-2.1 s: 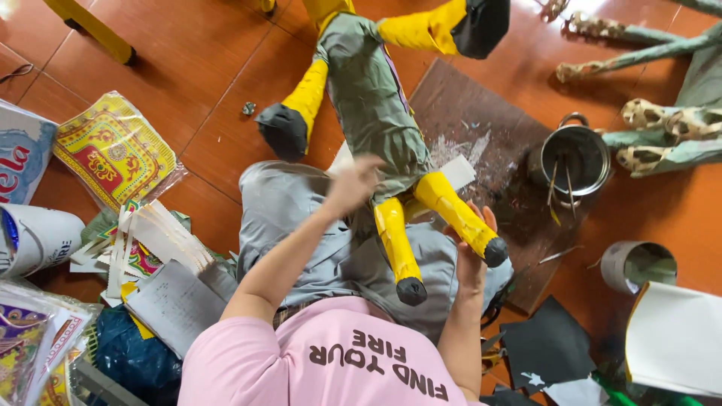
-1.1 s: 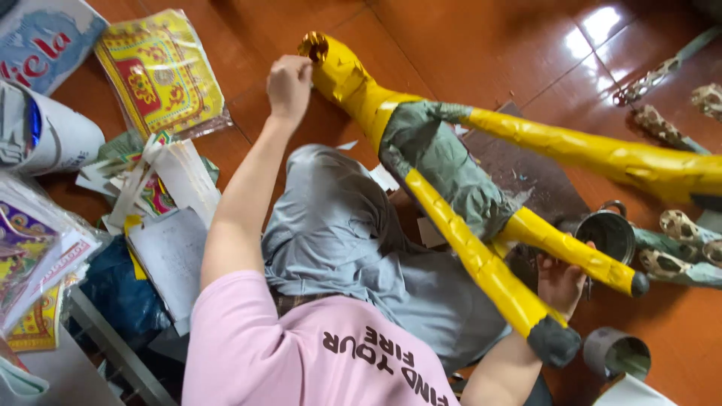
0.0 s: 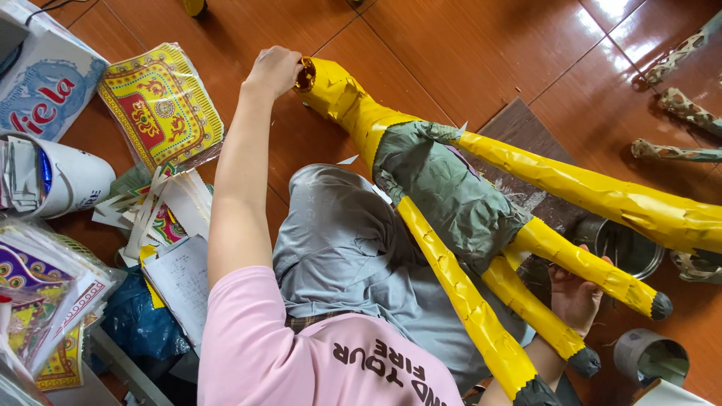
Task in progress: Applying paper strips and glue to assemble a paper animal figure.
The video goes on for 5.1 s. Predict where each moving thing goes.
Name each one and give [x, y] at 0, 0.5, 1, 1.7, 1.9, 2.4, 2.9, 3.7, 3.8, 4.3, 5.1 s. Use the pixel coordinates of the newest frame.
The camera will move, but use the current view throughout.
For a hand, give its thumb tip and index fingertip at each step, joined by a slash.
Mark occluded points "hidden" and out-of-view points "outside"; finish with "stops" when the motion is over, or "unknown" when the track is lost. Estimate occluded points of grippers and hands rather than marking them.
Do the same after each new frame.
yellow paper horse figure: [446, 194] [444, 191] [448, 191] [463, 173] [488, 176] [555, 92] [547, 10] [459, 109] stops
wide yellow paper strip with white back: hidden hidden hidden hidden hidden hidden hidden [406, 153] [406, 153] [403, 158] [439, 217]
left hand: [301, 66]/[296, 65] [302, 63]/[307, 59] [307, 62]/[312, 50] [432, 233]/[445, 173] [451, 175]/[464, 130] [408, 150]/[408, 140] [404, 168]/[388, 147] [397, 163]/[385, 147] [393, 161]/[383, 145] [384, 152]/[382, 153] [413, 218]/[408, 213]
right hand: [594, 284]/[602, 260] [594, 282]/[601, 257] [599, 281]/[602, 259] [612, 268]/[618, 244] [663, 291]/[676, 266] [492, 172]/[507, 144] [448, 109]/[453, 67] [427, 247]/[423, 239] [433, 248]/[427, 239] [430, 247]/[426, 240] [454, 206]/[441, 192]

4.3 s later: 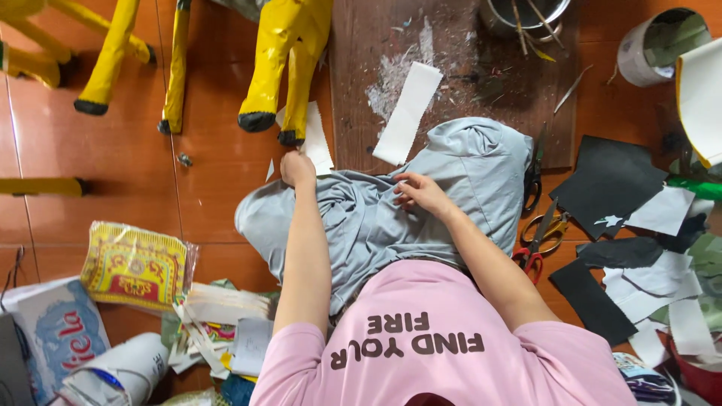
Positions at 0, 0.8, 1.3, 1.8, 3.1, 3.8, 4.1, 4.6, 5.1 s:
wide yellow paper strip with white back: [315, 142] [379, 158] [365, 153] [370, 145] [371, 147] [373, 145] [373, 144] [371, 145] [364, 145]
thin glue brush stick: [519, 27] [519, 27] [524, 32] [528, 35] [360, 149] [392, 169] [357, 132] [381, 147] [386, 122]
left hand: [299, 155]/[300, 156] [366, 177]/[360, 178] [362, 169]/[358, 161] [369, 160]/[366, 149] [365, 161]/[376, 160] [369, 164]/[375, 165] [369, 164]/[378, 162] [367, 165]/[374, 164] [361, 165]/[369, 164]
right hand: [399, 185]/[394, 180] [377, 140]/[358, 141] [484, 58]/[486, 44] [524, 76]/[534, 51] [403, 172]/[392, 161] [431, 198]/[420, 185] [396, 163]/[382, 147] [416, 173]/[401, 161] [413, 155]/[402, 139]

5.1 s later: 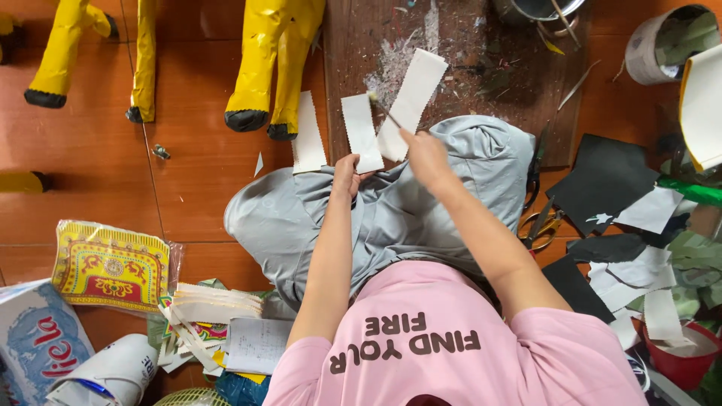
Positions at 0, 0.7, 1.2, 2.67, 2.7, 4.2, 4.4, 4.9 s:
yellow paper horse figure: [262, 34] [262, 34] outside outside outside outside outside outside
wide yellow paper strip with white back: [361, 133] [378, 99] [377, 150] outside outside [373, 22] [372, 19] outside
thin glue brush stick: [389, 115] [556, 6] stops
left hand: [359, 154]/[366, 153] [366, 113]/[377, 115] [266, 70]/[222, 23] [327, 78]/[260, 29] [324, 59]/[262, 4] [353, 33]/outside [353, 40]/outside [362, 35]/outside
right hand: [415, 146]/[403, 129] [404, 125]/[391, 119] [400, 162]/[402, 160] outside outside [369, 102]/[357, 72] [410, 58]/[397, 30] [383, 70]/[376, 44]

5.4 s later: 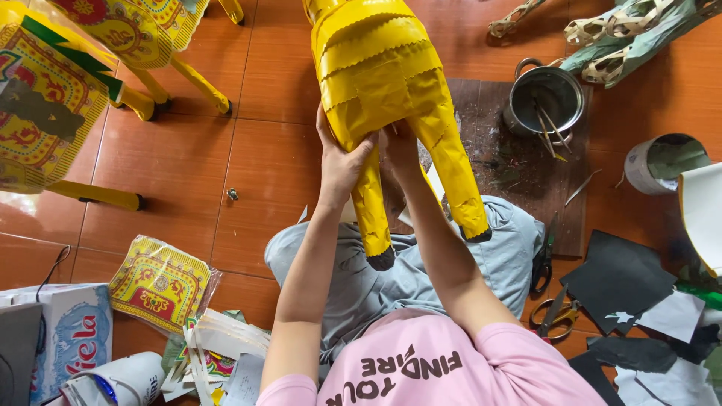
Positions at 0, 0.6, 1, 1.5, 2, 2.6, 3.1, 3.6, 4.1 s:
yellow paper horse figure: [378, 70] [373, 68] [371, 72] [367, 66] [368, 72] [374, 82] [405, 104] stops
left hand: [373, 138]/[326, 101] [367, 135]/[325, 102] [365, 143]/[320, 106] [376, 126]/[357, 85] [371, 127]/[352, 82] [373, 136]/[352, 83] [321, 161]/[288, 127] [218, 353]/[221, 357] outside
right hand: [378, 126]/[385, 107] [392, 115]/[391, 103] [421, 110]/[421, 103] [395, 122]/[383, 88] [396, 121]/[382, 87] [401, 124]/[382, 73] [464, 132]/[469, 94] [521, 194]/[524, 178] [489, 198]/[483, 190]

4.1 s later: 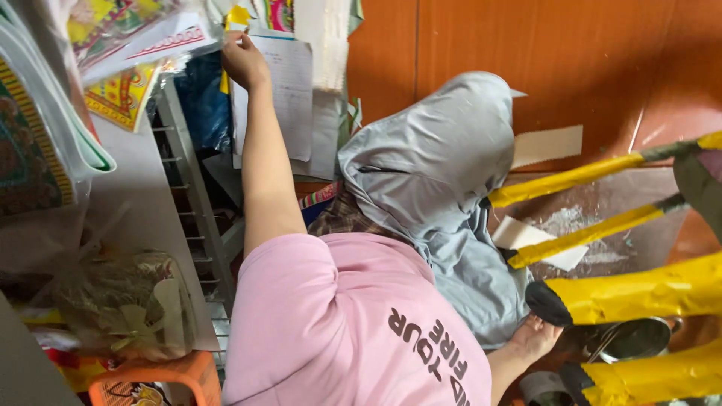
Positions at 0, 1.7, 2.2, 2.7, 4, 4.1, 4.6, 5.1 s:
thin glue brush stick: [644, 383] [644, 383] [656, 383] hidden [664, 234] [648, 229] [640, 365] [590, 350]
fringed yellow paper tail piece: [237, 19] hidden [421, 31] [480, 49] outside outside outside outside
right hand: [550, 308]/[555, 301] [590, 342]/[596, 338] [622, 382]/[633, 378] [597, 331]/[588, 316] [698, 361]/outside [688, 355]/[719, 345] [651, 402]/[660, 402] outside

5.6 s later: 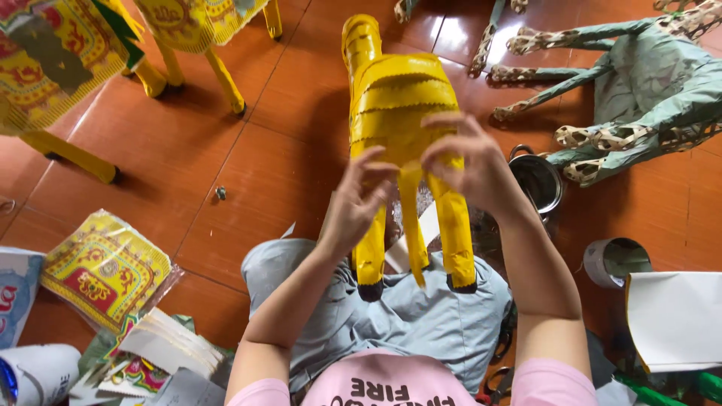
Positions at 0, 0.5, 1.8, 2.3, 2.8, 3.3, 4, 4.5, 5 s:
yellow paper horse figure: [400, 107] [413, 116] [409, 136] [419, 117] [375, 120] [280, 150] [237, 130] stops
fringed yellow paper tail piece: [411, 192] [413, 131] [414, 160] hidden hidden hidden hidden hidden hidden
left hand: [388, 186]/[382, 150] [402, 105]/[405, 79] [358, 237]/[347, 225] [372, 232]/[361, 206] [267, 202]/[253, 197] [244, 227]/[232, 228] [230, 225]/[197, 212] [336, 242]/[338, 240] [361, 253]/[361, 252]
right hand: [427, 167]/[425, 162] [419, 78]/[429, 69] [398, 271]/[371, 268] [402, 302]/[390, 252] [386, 224]/[390, 208] [339, 192]/[346, 176] [380, 225]/[384, 212] [492, 297]/[503, 289] [508, 379]/[516, 376]

